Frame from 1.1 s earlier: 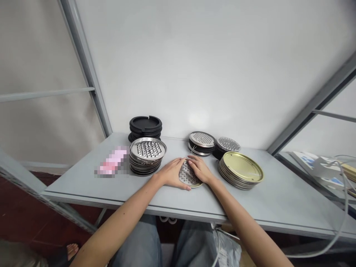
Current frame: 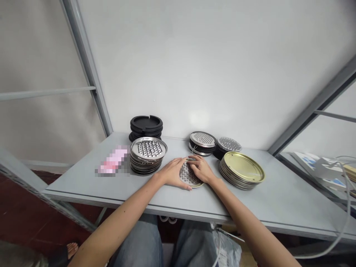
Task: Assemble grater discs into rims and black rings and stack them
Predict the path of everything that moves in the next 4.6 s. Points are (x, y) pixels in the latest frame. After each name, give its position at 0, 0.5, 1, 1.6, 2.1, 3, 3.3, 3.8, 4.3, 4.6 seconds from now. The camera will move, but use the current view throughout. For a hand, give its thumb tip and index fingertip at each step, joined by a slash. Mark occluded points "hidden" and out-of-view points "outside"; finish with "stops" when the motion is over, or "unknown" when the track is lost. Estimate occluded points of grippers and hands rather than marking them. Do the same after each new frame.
gold-rimmed lid with toothed insert and blue underside: (190, 173) (190, 173) (190, 173) (189, 171) (190, 172) (190, 172) (190, 171) (189, 172) (189, 167) (190, 163)
left hand: (188, 189)/(189, 158) (189, 190)/(189, 158) (189, 191)/(188, 155) (190, 188)/(188, 156) (190, 187)/(188, 157) (190, 187)/(187, 157) (189, 188)/(186, 157) (187, 190)/(185, 156) (187, 188)/(187, 154) (187, 182)/(182, 150)
right hand: (192, 165)/(185, 163) (192, 164)/(185, 164) (193, 163)/(188, 158) (195, 160)/(191, 153) (195, 158)/(191, 154) (193, 159)/(190, 158) (194, 158)/(190, 160) (194, 161)/(191, 155) (197, 157)/(195, 155) (200, 155)/(198, 153)

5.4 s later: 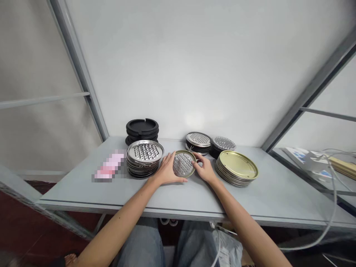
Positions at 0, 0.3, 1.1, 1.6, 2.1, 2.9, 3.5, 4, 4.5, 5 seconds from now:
gold-rimmed lid with toothed insert and blue underside: (184, 164) (184, 164) (183, 164) (184, 168) (183, 170) (183, 169) (184, 167) (184, 168) (187, 173) (187, 174)
left hand: (186, 183)/(175, 151) (187, 184)/(174, 150) (187, 183)/(172, 148) (185, 186)/(174, 151) (185, 187)/(180, 157) (186, 185)/(179, 156) (185, 179)/(179, 156) (185, 180)/(181, 158) (185, 174)/(185, 163) (183, 169)/(184, 162)
right hand: (192, 161)/(190, 153) (193, 162)/(190, 153) (192, 160)/(191, 152) (195, 161)/(192, 157) (193, 163)/(190, 163) (193, 163)/(190, 163) (194, 163)/(190, 162) (184, 152)/(180, 152) (163, 147)/(162, 151) (163, 145)/(161, 147)

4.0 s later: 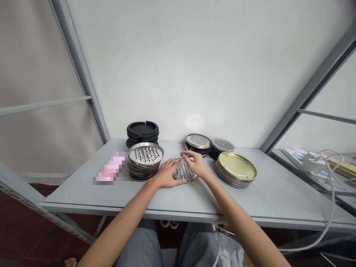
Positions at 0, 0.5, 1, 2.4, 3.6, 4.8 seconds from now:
gold-rimmed lid with toothed insert and blue underside: (184, 170) (187, 175) (187, 176) (185, 172) (186, 173) (186, 178)
silver perforated grater disc: (146, 154) (146, 153) (146, 152) (192, 148) (187, 159) (186, 167)
left hand: (185, 182)/(181, 160) (185, 176)/(185, 165) (183, 171)/(184, 164) (181, 170)/(171, 151) (175, 161)/(175, 156) (184, 184)/(180, 160)
right hand: (184, 154)/(180, 154) (163, 150)/(162, 153) (163, 147)/(162, 150) (206, 152)/(206, 149) (202, 162)/(201, 154) (200, 176)/(193, 168)

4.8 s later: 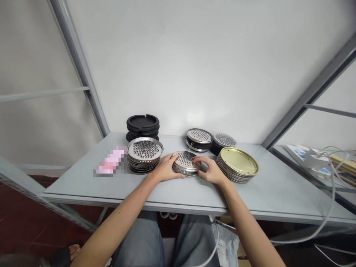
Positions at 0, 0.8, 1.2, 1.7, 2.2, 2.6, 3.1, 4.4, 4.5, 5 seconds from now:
gold-rimmed lid with toothed insert and blue underside: (186, 172) hidden hidden hidden hidden hidden hidden (193, 154) (192, 153) (190, 161)
silver perforated grater disc: (186, 161) (186, 161) (186, 161) (185, 162) (185, 162) (186, 162) (186, 162) (192, 147) (192, 145) (190, 156)
left hand: (184, 178)/(180, 154) (184, 176)/(180, 155) (184, 176)/(179, 155) (183, 178)/(179, 156) (184, 172)/(179, 156) (184, 173)/(179, 155) (185, 176)/(179, 156) (183, 161)/(183, 154) stops
right hand: (200, 171)/(193, 162) (199, 172)/(192, 164) (198, 173)/(192, 164) (195, 175)/(192, 165) (195, 168)/(192, 164) (192, 167)/(190, 158) (192, 165)/(190, 158) (207, 153)/(206, 149) (205, 155)/(206, 150) (195, 163)/(195, 154)

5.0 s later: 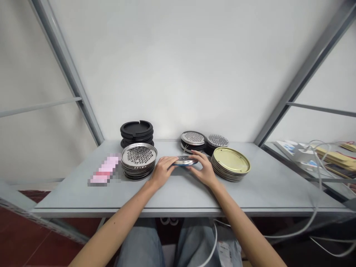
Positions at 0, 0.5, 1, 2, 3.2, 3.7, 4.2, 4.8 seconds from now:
silver perforated grater disc: (184, 159) (183, 161) (184, 158) (184, 161) (180, 165) (187, 167) (190, 166) (190, 165)
left hand: (176, 165)/(180, 158) (177, 169)/(182, 160) (175, 166)/(176, 156) (176, 168)/(181, 161) (177, 169)/(173, 158) (182, 171)/(181, 160) (153, 134)/(149, 127) (148, 136)/(148, 130)
right hand: (189, 166)/(188, 157) (191, 166)/(186, 161) (195, 162)/(193, 156) (191, 165)/(188, 158) (183, 179)/(179, 169) (193, 166)/(187, 161) (197, 164)/(191, 159) (197, 164)/(192, 160)

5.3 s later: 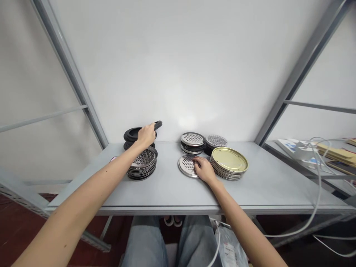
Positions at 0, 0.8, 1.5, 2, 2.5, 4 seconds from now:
silver perforated grater disc: (190, 165) (188, 165) (192, 167) (191, 166) (199, 153) (185, 165)
black notched plastic ring base: (146, 130) (178, 170) (174, 163) (170, 163) (171, 166) (172, 161)
left hand: (154, 131)/(154, 127) (164, 165)/(171, 164) (179, 179)/(180, 168) (169, 176)/(174, 170) (170, 178)/(175, 173) (170, 168)/(176, 162)
right hand: (195, 163)/(191, 160) (196, 164)/(191, 160) (193, 163)/(191, 161) (188, 177)/(188, 158) (201, 156)/(200, 153) (191, 164)/(190, 158)

